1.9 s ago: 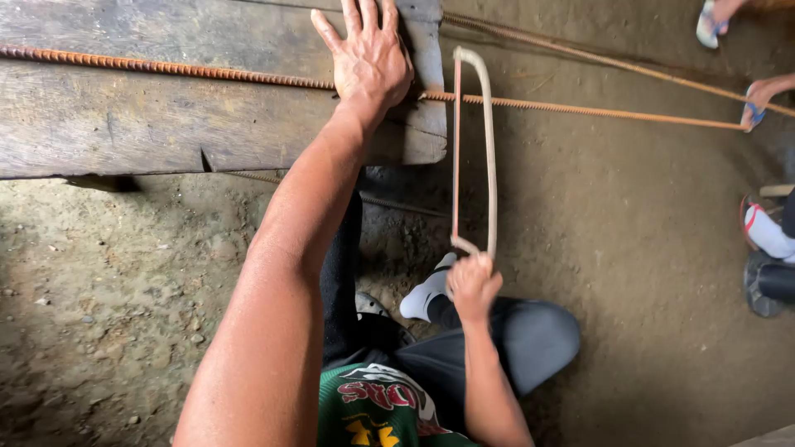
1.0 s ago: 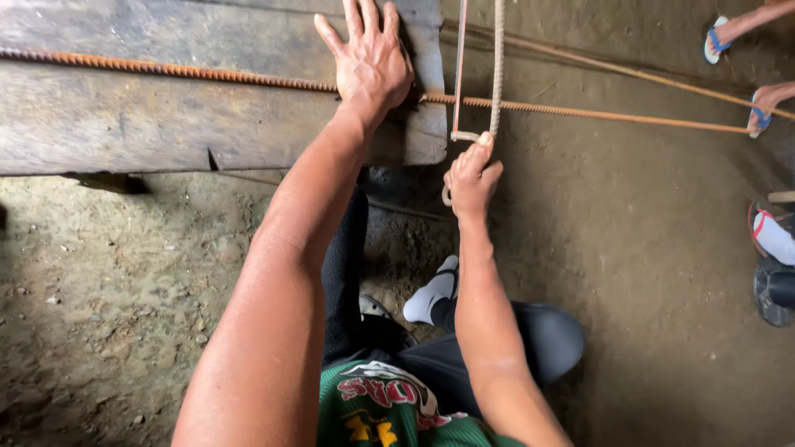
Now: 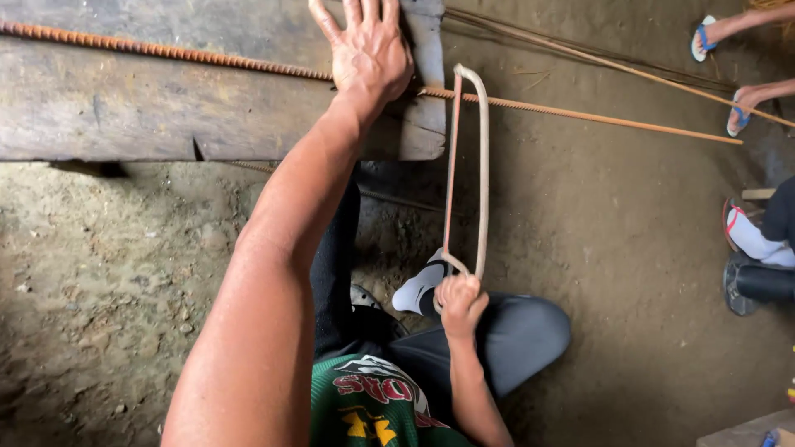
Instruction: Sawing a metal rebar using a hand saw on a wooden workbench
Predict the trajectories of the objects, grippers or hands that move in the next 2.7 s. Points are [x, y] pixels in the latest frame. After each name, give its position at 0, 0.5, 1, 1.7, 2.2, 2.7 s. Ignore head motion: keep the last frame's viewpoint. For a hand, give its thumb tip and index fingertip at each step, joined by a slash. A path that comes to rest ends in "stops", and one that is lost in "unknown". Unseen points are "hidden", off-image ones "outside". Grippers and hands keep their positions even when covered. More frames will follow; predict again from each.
hacksaw with bent rebar frame: [468, 176] [479, 82] [455, 172] [461, 172] [464, 83] [487, 57]
right hand: [481, 284]/[462, 293] [477, 171]/[455, 184] [447, 279]/[444, 283] [455, 274]/[461, 271] [484, 192]/[466, 166] [505, 132]/[487, 145]

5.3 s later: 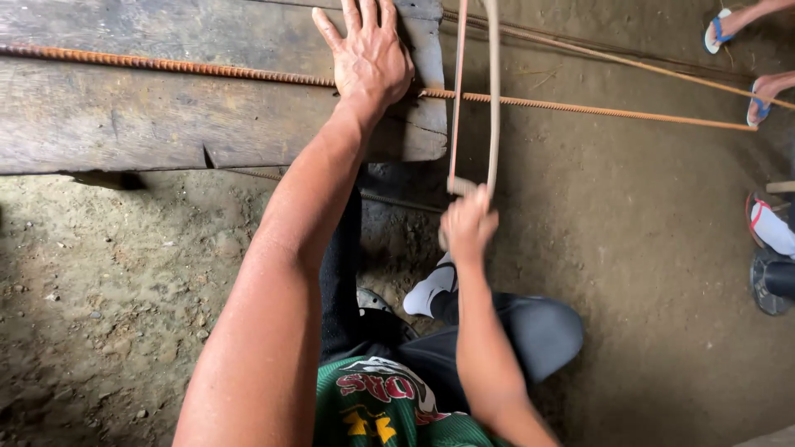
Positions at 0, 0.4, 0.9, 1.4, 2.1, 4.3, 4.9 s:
hacksaw with bent rebar frame: [477, 97] [470, 113] [472, 58] [495, 73] [494, 49] [470, 55] [474, 112]
left hand: [392, 47]/outside [391, 43]/outside [397, 48]/outside [408, 40]/outside [402, 39]/[393, 16] [391, 48]/outside [386, 49]/[376, 1]
right hand: [486, 209]/[475, 204] [481, 226]/[452, 220] [487, 142]/[476, 116] [501, 142]/[463, 140] [495, 149]/[464, 183] [493, 172]/[471, 177] [494, 232]/[486, 218]

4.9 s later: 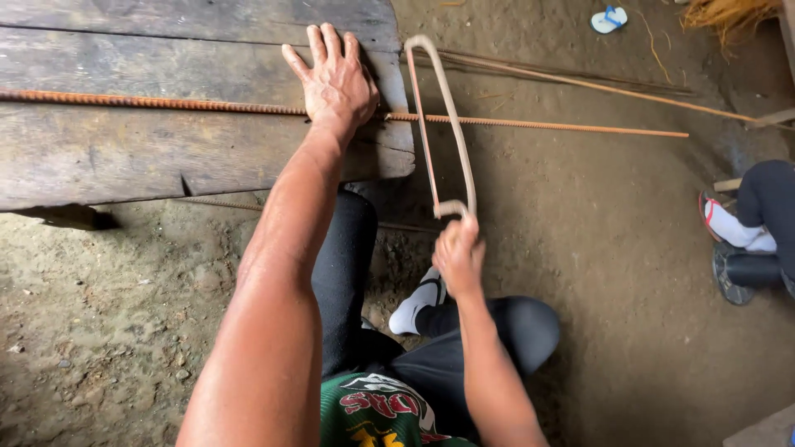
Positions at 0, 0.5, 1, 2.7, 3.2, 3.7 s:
hacksaw with bent rebar frame: [442, 130] [449, 165] [437, 74] [439, 181] [438, 115] [430, 77]
left hand: [358, 78]/[346, 37] [350, 75]/[342, 36] [358, 72]/[352, 47] [373, 63]/[357, 35] [368, 66]/[353, 39] [359, 75]/[351, 43]
right hand: [472, 240]/[463, 227] [484, 274]/[473, 273] [466, 155]/[442, 193] [450, 278]/[454, 276] [447, 220]/[440, 226] [452, 170]/[429, 181]

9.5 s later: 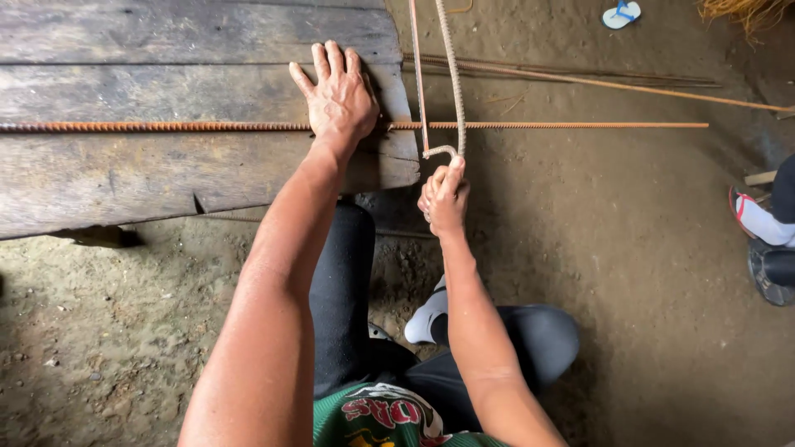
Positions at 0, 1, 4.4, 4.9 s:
hacksaw with bent rebar frame: [437, 77] [445, 180] [439, 134] [434, 87]
right hand: [461, 159]/[442, 193] [461, 285]/[450, 300] [456, 243]/[445, 234] [453, 188]/[441, 201]

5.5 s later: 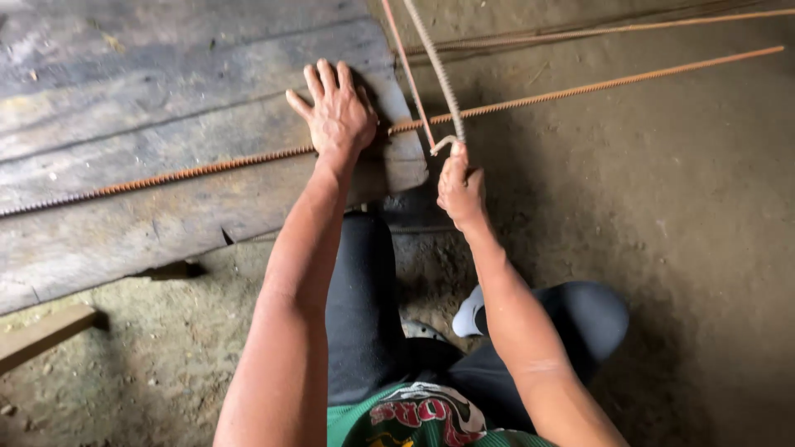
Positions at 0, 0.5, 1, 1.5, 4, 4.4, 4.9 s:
hacksaw with bent rebar frame: [426, 72] [423, 75] [424, 71] [414, 77] [444, 110] [453, 146] [426, 70]
left hand: [359, 92]/[340, 63] [356, 152]/[351, 130] [294, 371]/[285, 365] [347, 129]/[333, 102] [353, 96]/[347, 82] stops
right hand: [471, 164]/[457, 168] [451, 147]/[452, 150] [467, 130]/[449, 164] [457, 152]/[432, 170] [488, 206]/[472, 197] [501, 256]/[491, 245] [470, 139]/[451, 127]

